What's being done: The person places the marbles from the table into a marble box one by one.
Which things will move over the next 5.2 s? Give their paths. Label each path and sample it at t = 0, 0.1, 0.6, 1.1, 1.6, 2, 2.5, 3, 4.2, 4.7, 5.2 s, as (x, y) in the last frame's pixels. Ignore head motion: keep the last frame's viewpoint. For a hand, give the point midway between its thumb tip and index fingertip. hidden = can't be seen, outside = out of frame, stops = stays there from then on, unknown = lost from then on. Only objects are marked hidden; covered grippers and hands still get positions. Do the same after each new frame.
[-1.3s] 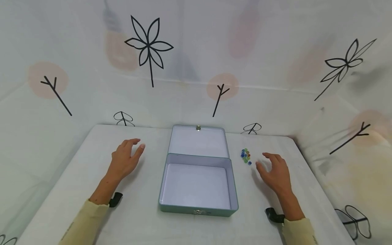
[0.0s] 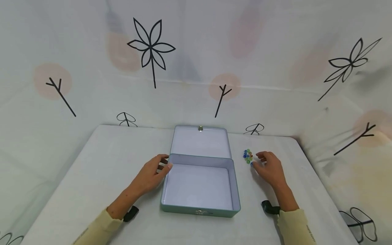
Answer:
dark blue marble: (252, 163) (252, 163) (252, 163) (252, 163) (252, 163) (255, 162) (253, 160) (248, 161) (233, 170) (227, 176) (227, 176)
right hand: (262, 160) (262, 160) (260, 162) (259, 165) (259, 165) (262, 163) (260, 162) (254, 162) (238, 170) (242, 167) (250, 160)

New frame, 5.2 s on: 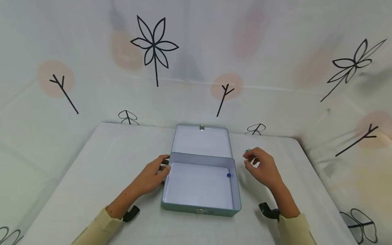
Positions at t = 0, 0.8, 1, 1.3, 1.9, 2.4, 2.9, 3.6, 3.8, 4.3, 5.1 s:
yellow-green marble: (252, 159) (252, 159) (252, 159) (252, 159) (253, 159) (253, 159) (249, 158) (241, 159) (238, 160) (231, 164) (222, 184)
right hand: (252, 160) (258, 158) (258, 160) (259, 160) (260, 161) (261, 161) (256, 159) (248, 160) (245, 161) (238, 166) (245, 161)

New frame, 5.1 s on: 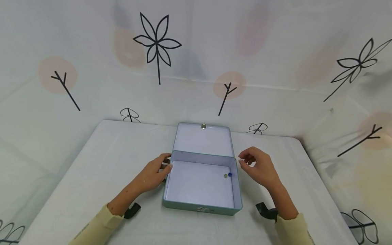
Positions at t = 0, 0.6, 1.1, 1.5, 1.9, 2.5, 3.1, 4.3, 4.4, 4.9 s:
green marble: (251, 161) (251, 161) (251, 161) (251, 161) (250, 161) (251, 160) (248, 159) (232, 164) (232, 165) (227, 186)
right hand: (246, 160) (254, 158) (258, 159) (258, 162) (258, 164) (257, 162) (253, 160) (239, 165) stops

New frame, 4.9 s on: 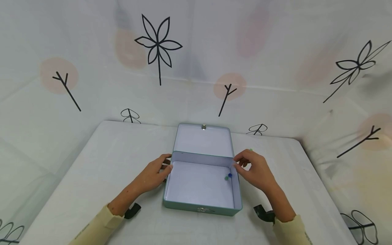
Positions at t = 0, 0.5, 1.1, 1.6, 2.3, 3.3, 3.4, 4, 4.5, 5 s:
clear greenish marble: (249, 159) (249, 159) (249, 159) (249, 159) (249, 161) (245, 159) (243, 158) (236, 161) (222, 181) (193, 191)
right hand: (241, 164) (248, 159) (256, 159) (257, 161) (256, 164) (251, 160) (250, 160) (242, 164) (234, 174) (236, 168)

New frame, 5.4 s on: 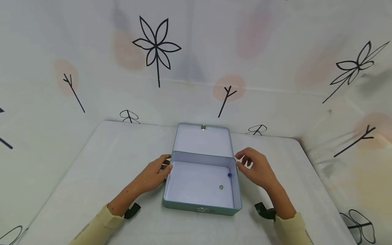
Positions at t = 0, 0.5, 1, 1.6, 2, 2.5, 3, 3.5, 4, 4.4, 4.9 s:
red marble: hidden hidden (253, 156) (253, 156) (253, 157) (254, 158) (252, 156) (244, 159) (235, 164) (228, 169) (225, 209)
right hand: (243, 161) (250, 158) (259, 157) (260, 157) (260, 160) (260, 160) (258, 158) (250, 160) (241, 164) (234, 169) (238, 165)

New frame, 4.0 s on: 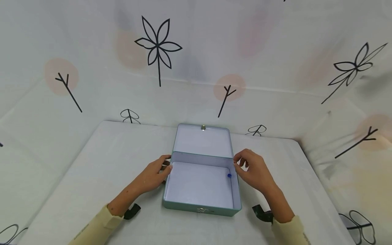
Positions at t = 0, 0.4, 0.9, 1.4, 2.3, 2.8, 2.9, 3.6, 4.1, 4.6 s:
red marble: (235, 162) (228, 166) (226, 205) stops
light blue marble: hidden hidden hidden hidden hidden (250, 155) (250, 155) (250, 156) (248, 155) (238, 156)
right hand: (241, 164) (234, 168) (237, 164) (246, 158) (255, 154) (256, 157) (256, 157) (257, 159) (254, 156) (244, 157)

